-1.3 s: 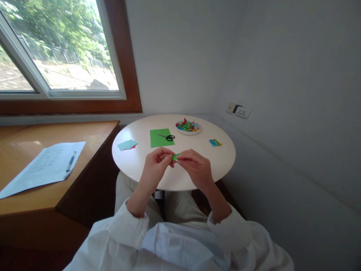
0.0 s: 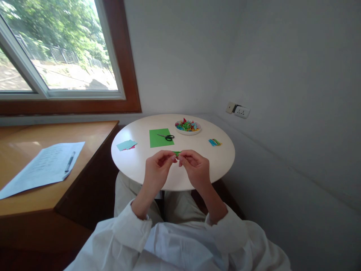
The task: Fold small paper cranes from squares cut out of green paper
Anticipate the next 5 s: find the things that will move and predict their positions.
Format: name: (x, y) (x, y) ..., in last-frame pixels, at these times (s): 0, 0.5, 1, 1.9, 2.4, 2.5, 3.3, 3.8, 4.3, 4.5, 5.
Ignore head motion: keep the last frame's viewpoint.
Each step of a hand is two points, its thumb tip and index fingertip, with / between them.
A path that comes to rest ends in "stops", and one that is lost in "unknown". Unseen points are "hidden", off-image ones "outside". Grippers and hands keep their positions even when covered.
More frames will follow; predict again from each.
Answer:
small folded green paper: (177, 154) (177, 153) (178, 152) (175, 152) (174, 155) (174, 155) (171, 157) (171, 160) stops
left hand: (177, 156)/(176, 156) (177, 155)/(176, 156) (177, 155)/(176, 156) (177, 155)/(173, 158) (176, 157)/(164, 154) (177, 157)/(170, 151) (172, 156)/(170, 158) (174, 159)/(171, 165) stops
right hand: (178, 156)/(179, 156) (178, 156)/(180, 156) (178, 156)/(179, 155) (178, 156)/(178, 155) (177, 157)/(180, 158) (176, 158)/(180, 158) (171, 154)/(175, 165) (171, 156)/(174, 165) stops

